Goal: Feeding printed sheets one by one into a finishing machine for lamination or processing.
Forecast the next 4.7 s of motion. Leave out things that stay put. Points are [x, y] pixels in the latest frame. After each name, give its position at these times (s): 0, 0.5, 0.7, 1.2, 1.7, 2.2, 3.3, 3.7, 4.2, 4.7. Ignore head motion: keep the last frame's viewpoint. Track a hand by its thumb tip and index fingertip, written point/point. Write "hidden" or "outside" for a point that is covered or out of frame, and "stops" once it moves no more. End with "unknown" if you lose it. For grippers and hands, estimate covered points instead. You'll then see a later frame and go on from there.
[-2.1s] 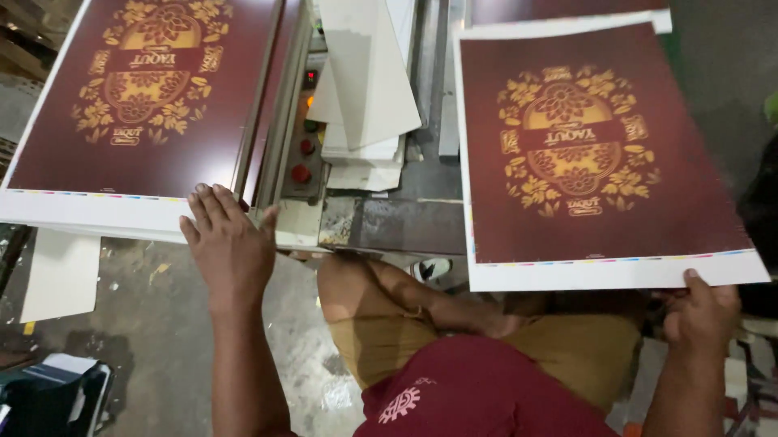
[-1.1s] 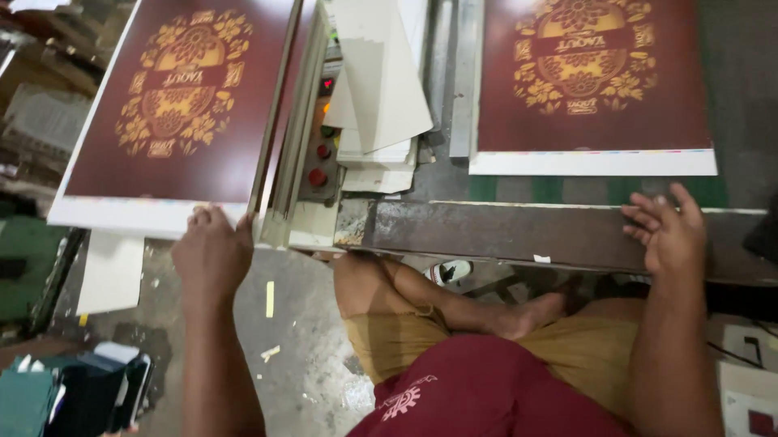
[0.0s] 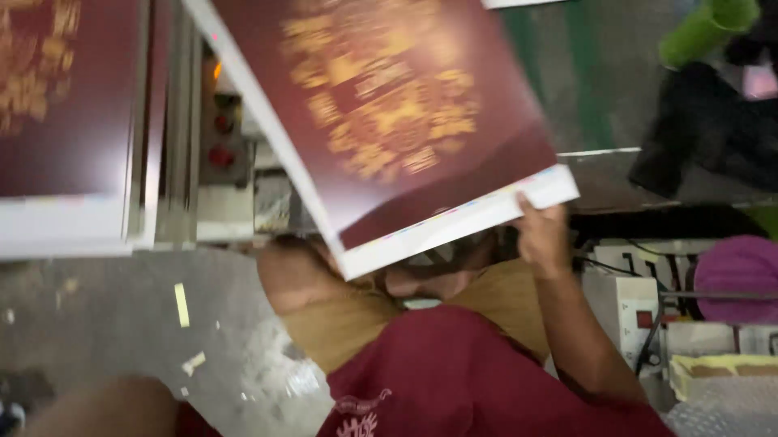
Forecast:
maroon and gold printed sheet: [383, 80] [407, 173] [420, 99] [460, 40] outside outside outside outside outside hidden
maroon and gold printed sheet: [30, 61] [30, 61] [30, 61] [30, 61] [30, 61] [30, 61] outside outside outside outside
right hand: [520, 193]/[525, 182] [544, 275]/[564, 246] [556, 210]/[573, 189] [554, 177]/[574, 157] [554, 74]/[561, 56] [564, 13]/[574, 1] [347, 207]/[335, 156] [488, 142]/[498, 123] [541, 88]/[545, 76] [512, 26]/[519, 23]

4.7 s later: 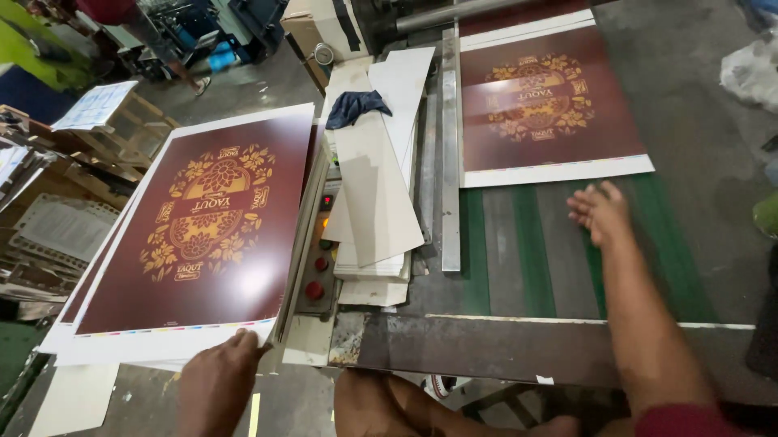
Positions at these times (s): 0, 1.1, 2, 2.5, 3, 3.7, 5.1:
maroon and gold printed sheet: [207, 206] [505, 203] [559, 176] [554, 95] [545, 39] [545, 39] hidden
maroon and gold printed sheet: hidden [219, 204] [310, 196] [349, 163] [426, 100] [577, 198] [552, 120]
maroon and gold printed sheet: hidden hidden [221, 193] [221, 193] [221, 193] [221, 193] [338, 195]
left hand: [253, 343]/[246, 342] [413, 351]/[401, 324] [250, 314]/[256, 316] unknown
right hand: [590, 186]/[598, 181] [612, 323]/[614, 314] [656, 284]/[656, 276] [599, 164]/[603, 158] [533, 203]/[530, 191] [666, 325]/[685, 307] [475, 327]/[458, 308]

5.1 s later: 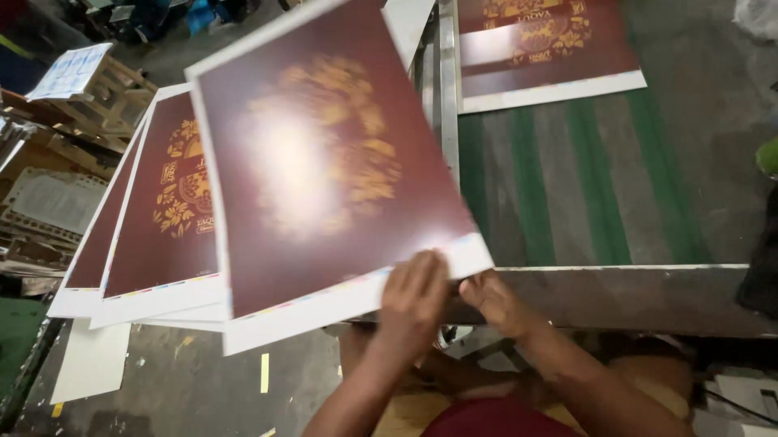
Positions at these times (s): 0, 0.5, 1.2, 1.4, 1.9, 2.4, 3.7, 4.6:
maroon and gold printed sheet: [319, 152] [547, 164] [552, 118] [548, 83] [548, 83] [548, 83] hidden hidden
maroon and gold printed sheet: [182, 180] [182, 180] [210, 177] [213, 168] [309, 192] [478, 188] [530, 97] [530, 97]
maroon and gold printed sheet: hidden hidden hidden hidden [175, 195] [175, 195] [202, 208] [464, 159]
left hand: [439, 286]/[437, 254] [334, 277]/[306, 253] [295, 298]/[276, 274] [266, 291]/[267, 275] [459, 294]/[450, 269] [329, 304]/[293, 269] [260, 278]/[248, 292] [392, 307]/[361, 260]
right hand: [465, 281]/[449, 264] [661, 274]/[667, 258] [654, 176]/[648, 174] [655, 192]/[657, 189] [477, 289]/[462, 270] [649, 291]/[656, 269] [594, 256]/[600, 240] [600, 272]/[608, 248]

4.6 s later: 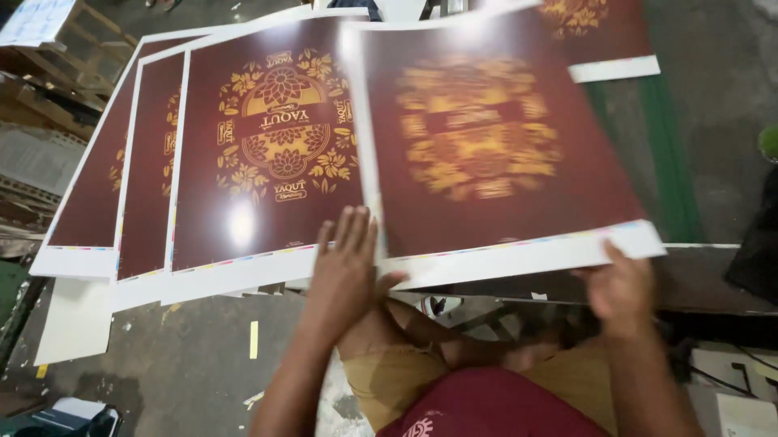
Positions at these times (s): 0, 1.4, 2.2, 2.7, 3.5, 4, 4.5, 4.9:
maroon and gold printed sheet: [479, 124] [564, 60] [564, 60] hidden hidden hidden hidden hidden
maroon and gold printed sheet: [284, 124] [318, 102] [545, 151] [579, 162] [539, 65] [539, 65] [539, 65] hidden
maroon and gold printed sheet: [158, 158] [158, 158] [210, 121] [252, 133] [301, 140] [391, 180] [535, 175] [580, 174]
maroon and gold printed sheet: hidden hidden [162, 137] [162, 137] [162, 137] [162, 137] [162, 137] [212, 121]
left hand: [405, 270]/[373, 223] [388, 244]/[398, 213] [308, 250]/[287, 212] [310, 251]/[312, 230] [386, 267]/[382, 236] [457, 282]/[445, 245] [280, 248]/[227, 237] [237, 248]/[226, 256]
right hand: [605, 240]/[613, 218] [510, 245]/[503, 225] [679, 283]/[686, 265] [683, 299]/[691, 288] [549, 257]/[546, 240] [565, 256]/[566, 239] unknown

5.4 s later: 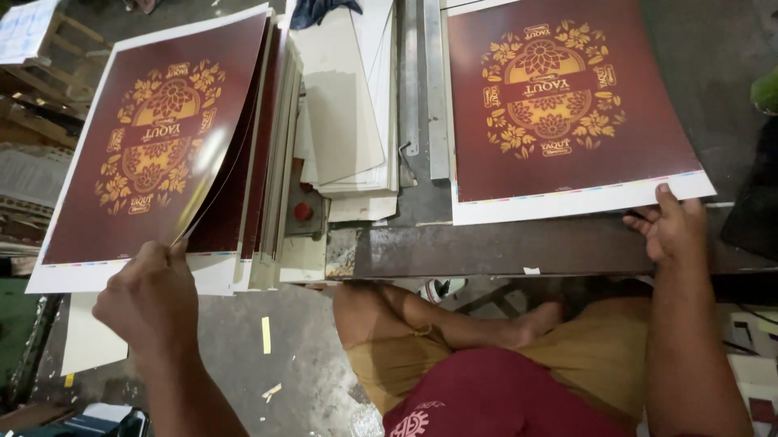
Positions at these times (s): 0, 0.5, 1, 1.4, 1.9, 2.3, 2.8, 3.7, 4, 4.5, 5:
maroon and gold printed sheet: [550, 90] [541, 24] [541, 24] [541, 24] hidden hidden hidden hidden hidden hidden hidden
maroon and gold printed sheet: [158, 134] [164, 135] [364, 115] [557, 114] [553, 141] [533, 92] [495, 31] [495, 31] [495, 31] hidden hidden
maroon and gold printed sheet: hidden [89, 219] [89, 219] [196, 121] [205, 132] [199, 138] [287, 129] [556, 138] [590, 146] [551, 110] [544, 50]
maroon and gold printed sheet: hidden hidden hidden [71, 172] [71, 172] [71, 172] [71, 172] [71, 172] [71, 172] [169, 126] [241, 150]
left hand: [181, 245]/[167, 274] [259, 232]/[258, 242] [496, 254]/[478, 235] [307, 246]/[271, 225] [254, 243]/[249, 235] [268, 243]/[259, 236] [393, 249]/[385, 233] [258, 244]/[205, 241] [240, 255]/[207, 247] [187, 241]/[188, 271] [336, 240]/[338, 241]
right hand: [661, 188]/[661, 179] [560, 225]/[556, 209] [483, 255]/[488, 244] [650, 244]/[661, 227] [679, 271]/[680, 259] [641, 195]/[643, 184] [539, 227]/[536, 211] [693, 261]/[688, 254] [718, 282]/[711, 277] [646, 220]/[652, 206] [564, 229]/[562, 214]

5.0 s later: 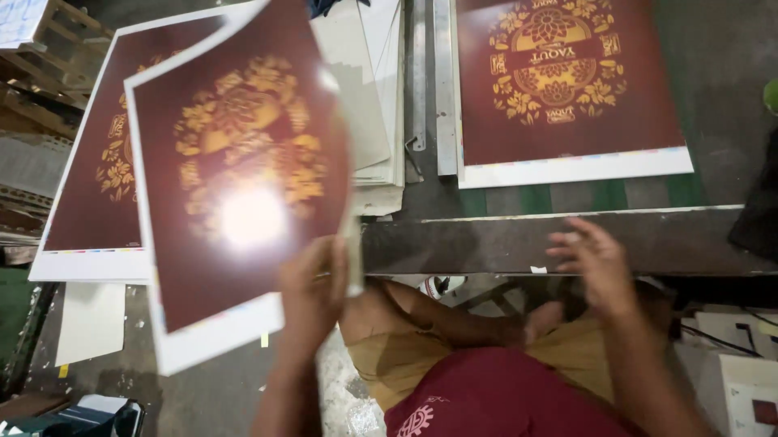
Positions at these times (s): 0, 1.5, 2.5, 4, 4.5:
maroon and gold printed sheet: [249, 152] [591, 155] [554, 44] hidden hidden
maroon and gold printed sheet: [109, 146] [169, 127] [218, 144] [569, 132] [551, 83]
maroon and gold printed sheet: hidden hidden [106, 192] [191, 112] [195, 131]
left hand: [341, 244]/[343, 244] [215, 257]/[204, 272] [322, 256]/[321, 261] [266, 238]/[250, 221] [268, 251]/[252, 256]
right hand: [570, 237]/[569, 222] [706, 298]/[709, 289] [551, 240]/[547, 225] [666, 260]/[678, 245] [645, 226]/[663, 211]

